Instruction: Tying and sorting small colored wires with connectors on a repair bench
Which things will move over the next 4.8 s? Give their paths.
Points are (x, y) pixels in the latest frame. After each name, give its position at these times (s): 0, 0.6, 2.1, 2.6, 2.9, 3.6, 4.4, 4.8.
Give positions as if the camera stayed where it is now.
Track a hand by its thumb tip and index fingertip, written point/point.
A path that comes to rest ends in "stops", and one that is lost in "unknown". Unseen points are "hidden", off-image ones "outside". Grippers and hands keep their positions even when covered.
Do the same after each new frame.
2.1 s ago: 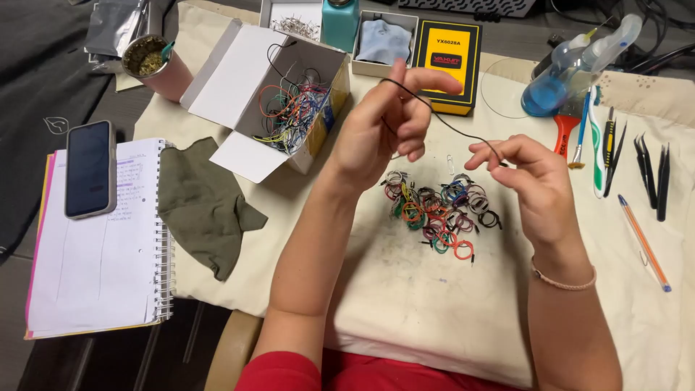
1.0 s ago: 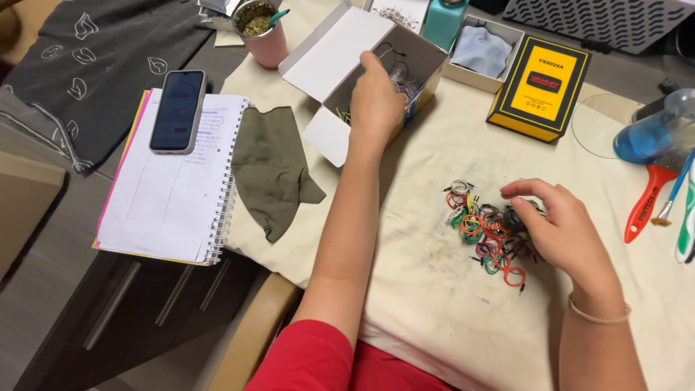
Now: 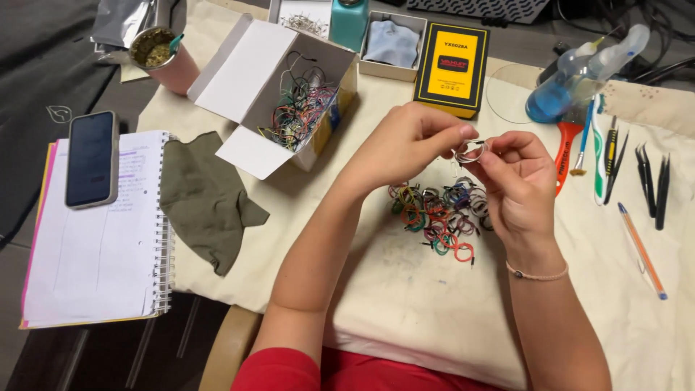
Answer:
white jumper wire: (469, 152) (481, 158) (508, 151) (500, 152) (496, 153) (510, 117) (572, 121) (509, 154)
left hand: (465, 131)/(473, 140) (469, 148)/(479, 140) (500, 157)/(507, 138) (500, 151)/(510, 133) (493, 152)/(514, 121) (441, 85)/(447, 85) (431, 84)/(436, 94) (513, 170)/(519, 155)
right hand: (487, 154)/(501, 144) (493, 154)/(515, 153) (509, 166)/(496, 142) (513, 155)/(517, 148) (498, 161)/(514, 143) (553, 140)/(563, 140) (622, 146)/(630, 106) (528, 167)/(538, 145)

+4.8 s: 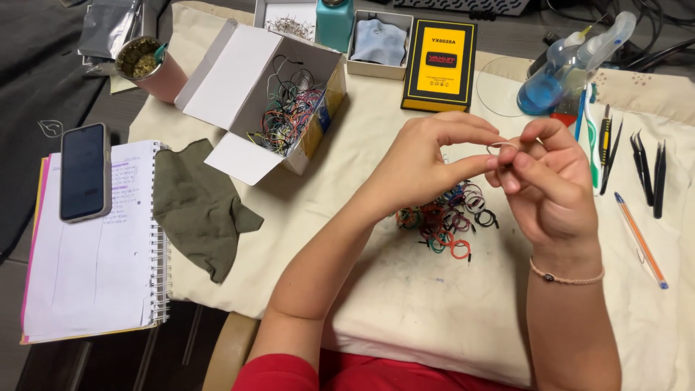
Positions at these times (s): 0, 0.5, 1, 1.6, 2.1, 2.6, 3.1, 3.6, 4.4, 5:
white jumper wire: (497, 147) (480, 160) (514, 165) (618, 192) (437, 177) (457, 156) (266, 76) (290, 82) (284, 85) (277, 88)
red jumper wire: hidden hidden hidden hidden hidden hidden hidden hidden (450, 137) (485, 137)
left hand: (501, 162)/(506, 147) (466, 133)/(459, 128) (506, 153)/(479, 104) (431, 78)/(447, 85) (443, 95)/(464, 110) (490, 174)/(489, 181) (294, 81)/(270, 75) (305, 79)/(304, 117) (334, 72)/(314, 99) (480, 150)/(479, 145)
right hand: (518, 159)/(526, 136) (486, 168)/(483, 164) (566, 190)/(558, 199) (587, 213)/(557, 222) (530, 131)/(514, 139) (496, 143)/(493, 133) (467, 156)/(466, 139) (427, 197)/(396, 199) (457, 146)/(462, 130) (480, 147)/(501, 128)

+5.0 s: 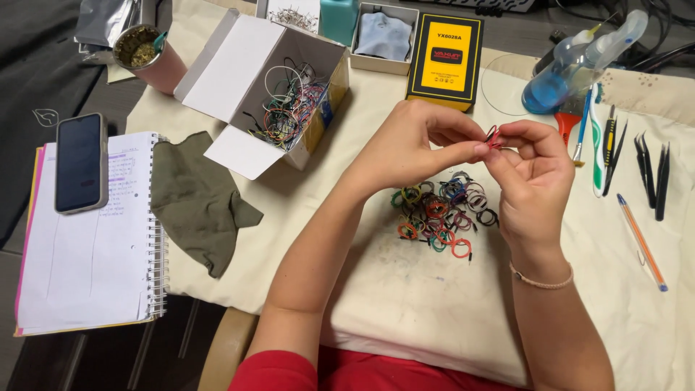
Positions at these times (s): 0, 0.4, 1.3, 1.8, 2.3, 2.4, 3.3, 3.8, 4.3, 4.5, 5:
red jumper wire: (492, 138) (481, 143) (506, 133) (497, 132) (515, 141) (511, 143) (460, 133) (476, 167) (480, 154) (490, 166) (492, 136)
left hand: (488, 152)/(487, 146) (473, 143)/(476, 153) (483, 133)/(497, 117) (479, 133)/(492, 112) (482, 137)/(499, 135) (482, 142)/(507, 130) (420, 69)/(426, 89) (487, 145)/(471, 166) (461, 152)/(453, 156) (486, 167)/(467, 169) (416, 84)/(422, 102)
right hand: (486, 148)/(509, 129) (491, 139)/(491, 137) (510, 136)/(511, 133) (506, 135)/(498, 142) (551, 140)/(532, 127) (552, 141)/(532, 109) (511, 141)/(509, 115) (477, 151)/(479, 144) (515, 157)/(494, 167) (534, 146)/(530, 174) (520, 163)/(519, 167)

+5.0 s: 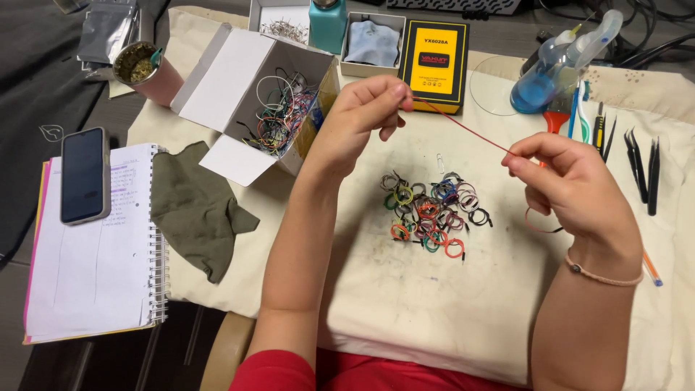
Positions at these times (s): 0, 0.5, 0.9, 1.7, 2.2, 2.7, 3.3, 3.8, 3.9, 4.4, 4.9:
red jumper wire: (480, 136) (495, 114) (475, 105) (298, 96) hidden hidden hidden hidden hidden hidden hidden
black jumper wire: hidden hidden hidden hidden (422, 178) (483, 169) (461, 135) (274, 82) (283, 87) hidden hidden
gray jumper wire: hidden hidden hidden hidden (435, 180) (474, 145) (511, 147) (502, 151) (499, 149) (490, 147) (485, 147)
left hand: (402, 88)/(410, 105) (441, 103)/(444, 120) (468, 133)/(477, 138) (292, 126)/(289, 117) (280, 89)/(277, 81) (459, 150)/(469, 155) (436, 129)/(442, 130) (269, 97)/(276, 96) (270, 107)/(280, 101) (305, 74)/(308, 66) (469, 154)/(475, 156)
right hand: (511, 161)/(510, 165) (529, 126)/(525, 126) (498, 139)/(495, 137) (420, 205)/(425, 179) (433, 172)/(433, 175) (466, 151)/(470, 150) (502, 128)/(494, 123) (493, 132)/(491, 114) (489, 138)/(487, 114) (491, 135)/(496, 127) (486, 144)/(507, 140)

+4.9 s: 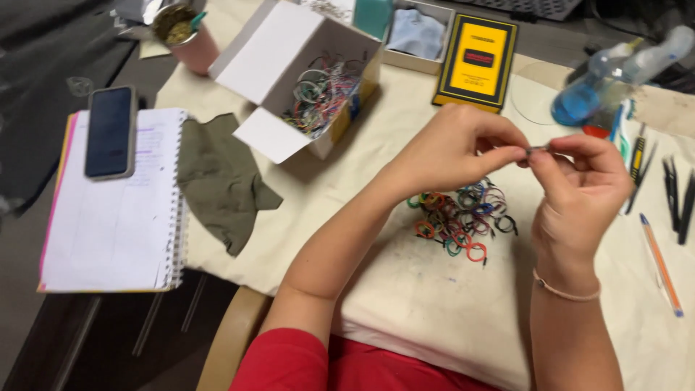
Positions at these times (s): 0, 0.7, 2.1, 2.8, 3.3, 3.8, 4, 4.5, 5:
gray jumper wire: (536, 150) (533, 141) (527, 148) (581, 138) (560, 146) (536, 145) (546, 145) (343, 37) hidden
left hand: (524, 154)/(528, 158) (521, 132)/(513, 129) (525, 140)/(532, 138) (516, 139)/(505, 149) (495, 84)/(488, 125) (503, 96)/(508, 127) (539, 149)/(555, 153) (338, 38)/(343, 34) (317, 86)/(318, 76)
right hand: (534, 148)/(559, 146) (547, 147)/(555, 144) (542, 143)/(532, 151) (602, 141)/(597, 142) (618, 158)/(626, 151) (627, 128)/(636, 128) (540, 142)/(550, 144) (504, 151)/(506, 137) (426, 184)/(415, 173)

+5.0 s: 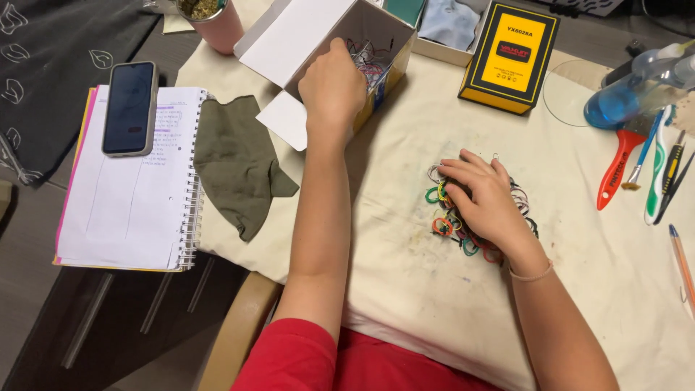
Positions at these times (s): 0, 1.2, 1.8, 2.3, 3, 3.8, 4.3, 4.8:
white jumper wire: (437, 174) (567, 140) (583, 135) (666, 174) (608, 155) (613, 127) (654, 90) (506, 67)
left hand: (341, 76)/(343, 65) (552, 135)/(545, 139) (567, 132)/(560, 127) (515, 73)/(515, 70) (537, 140)/(553, 142) (512, 74)/(521, 80) (561, 125)/(566, 142) (521, 96)/(518, 106)
right hand: (449, 185)/(437, 172) (570, 160)/(568, 138) (588, 148)/(591, 146) outside outside outside (611, 147)/(620, 150) (530, 166)/(564, 134)

